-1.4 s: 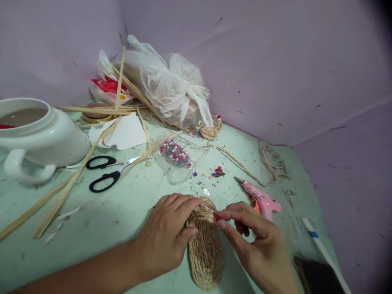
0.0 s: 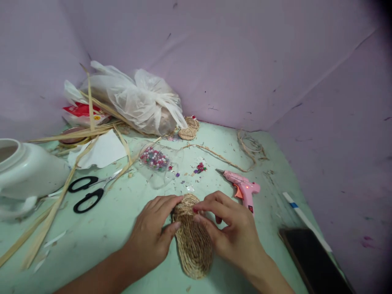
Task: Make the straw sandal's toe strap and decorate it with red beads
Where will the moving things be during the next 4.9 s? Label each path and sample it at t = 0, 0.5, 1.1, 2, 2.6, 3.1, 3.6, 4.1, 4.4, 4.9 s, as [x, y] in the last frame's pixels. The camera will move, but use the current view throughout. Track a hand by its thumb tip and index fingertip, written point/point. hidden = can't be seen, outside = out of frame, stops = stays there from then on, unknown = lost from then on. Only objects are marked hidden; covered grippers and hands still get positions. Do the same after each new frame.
red bead: [195, 211] [196, 208] [196, 209] [196, 213] [196, 210] [196, 209] [195, 213] [202, 205] [202, 205] [207, 200]
right hand: [201, 215]/[193, 210] [202, 209]/[196, 209] [207, 211]/[200, 207] [203, 211]/[196, 213] [204, 213]/[196, 210] [202, 210]/[197, 211] [200, 211]/[193, 210] [223, 208]/[213, 200] [227, 198]/[221, 193] [214, 204]/[200, 194]

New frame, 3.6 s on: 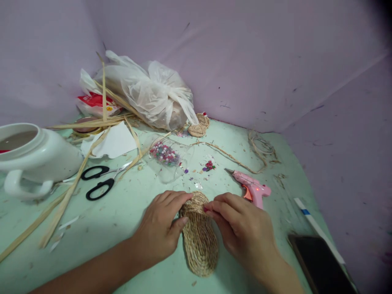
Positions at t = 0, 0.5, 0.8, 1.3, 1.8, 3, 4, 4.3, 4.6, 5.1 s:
red bead: [205, 210] [214, 203] [214, 203] [218, 198] [224, 196] [209, 194] hidden hidden hidden hidden
left hand: [188, 215]/[194, 196] [187, 215]/[195, 196] [185, 215]/[193, 196] [185, 213]/[192, 194] [179, 209]/[185, 193] [173, 196]/[175, 190] [171, 200]/[178, 193] [168, 199]/[176, 189] [171, 205]/[179, 180] [170, 201]/[177, 182]
right hand: [211, 209]/[203, 207] [236, 208]/[226, 199] [238, 198]/[232, 193] [223, 203]/[209, 192] [223, 198]/[217, 194] [233, 164]/[222, 160] [199, 171]/[191, 169] [184, 166]/[162, 151] [178, 170]/[160, 154] [221, 189]/[198, 184]

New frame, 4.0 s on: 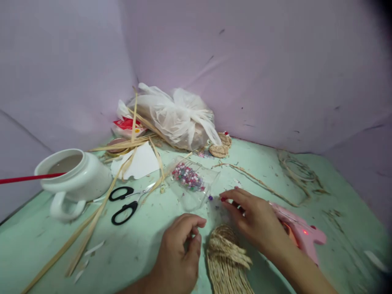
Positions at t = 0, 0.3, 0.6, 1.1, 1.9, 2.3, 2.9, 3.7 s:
left hand: [197, 235]/[206, 227] [193, 233]/[202, 221] [196, 241]/[205, 209] [196, 236]/[202, 211] [198, 234]/[208, 225] [198, 235]/[208, 228] [199, 235]/[209, 228] outside
right hand: [228, 200]/[218, 197] [209, 193]/[186, 173] [202, 196]/[183, 177] [258, 227]/[226, 216] [220, 198]/[215, 201] [220, 196]/[214, 198] [221, 201]/[216, 199] outside

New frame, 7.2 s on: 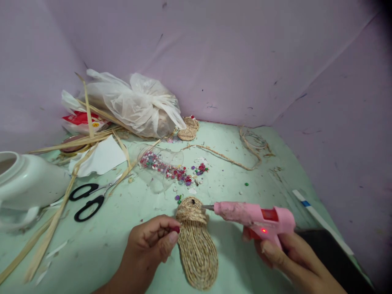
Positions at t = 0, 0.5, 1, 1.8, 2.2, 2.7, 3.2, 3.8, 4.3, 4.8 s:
pink hot glue gun: [262, 220] [245, 176] stops
red bead: [176, 229] [178, 230] [186, 255] [186, 270] [185, 271] [209, 229] [197, 216] [193, 216] [194, 215] [196, 214]
left hand: [178, 231]/[178, 231] [181, 233]/[182, 231] [188, 250]/[186, 270] [186, 266]/[183, 275] [187, 271]/[183, 276] [172, 230]/[177, 216] [176, 225]/[181, 208] [175, 225]/[181, 212] [175, 221]/[181, 213] [175, 221]/[180, 213]
right hand: [258, 244]/[250, 242] [244, 186]/[243, 189] [189, 268]/[180, 256] [185, 274]/[182, 268] [187, 276]/[181, 272] [212, 234]/[205, 231] [202, 220]/[194, 214] [201, 222]/[191, 215] [208, 219]/[200, 203] [204, 216]/[193, 213]

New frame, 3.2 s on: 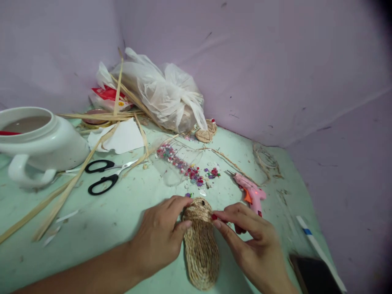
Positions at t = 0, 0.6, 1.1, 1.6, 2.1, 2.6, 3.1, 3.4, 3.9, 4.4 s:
small white bead: hidden hidden hidden hidden hidden hidden hidden [203, 171] [246, 206] [228, 208]
left hand: [187, 220]/[193, 205] [186, 220]/[193, 209] [186, 217]/[192, 210] [187, 217]/[191, 210] [184, 211]/[185, 205] [178, 206]/[179, 202] [180, 207]/[184, 207] [179, 208]/[183, 208] [227, 206]/[239, 204] [223, 211]/[236, 221]
right hand: [216, 221]/[210, 214] [215, 223]/[207, 214] [224, 223]/[219, 205] [220, 218]/[209, 213] [268, 188]/[261, 183] [222, 187]/[216, 187] [213, 174]/[206, 173] [210, 174]/[204, 176] [253, 208]/[238, 213] [234, 209]/[225, 221]

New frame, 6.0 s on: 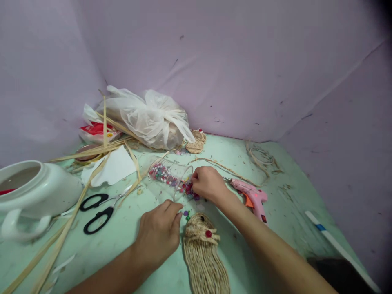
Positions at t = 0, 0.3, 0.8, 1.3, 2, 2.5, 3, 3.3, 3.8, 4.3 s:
pink hot glue gun: [253, 194] [253, 194] [253, 194] [253, 194] [253, 194] [253, 194] [253, 194] [253, 194] [256, 195] [271, 200]
red bead: hidden [214, 183] [217, 232] [208, 225] [209, 226] [209, 231] [211, 240] [175, 195] [168, 187] [180, 193]
left hand: [177, 213]/[184, 210] [180, 212]/[185, 218] [210, 230]/[225, 240] [214, 223]/[207, 230] [214, 225]/[207, 238] [220, 239]/[213, 245] [216, 242]/[211, 244] [176, 202]/[175, 199] [170, 193]/[167, 192] [182, 197]/[179, 195]
right hand: [197, 181]/[193, 183] [215, 181]/[214, 188] [220, 230]/[220, 242] [214, 225]/[211, 218] [217, 230]/[207, 231] [220, 235]/[207, 234] [234, 231]/[220, 233] [276, 185]/[276, 203] [251, 210]/[258, 212] [274, 224]/[259, 206]

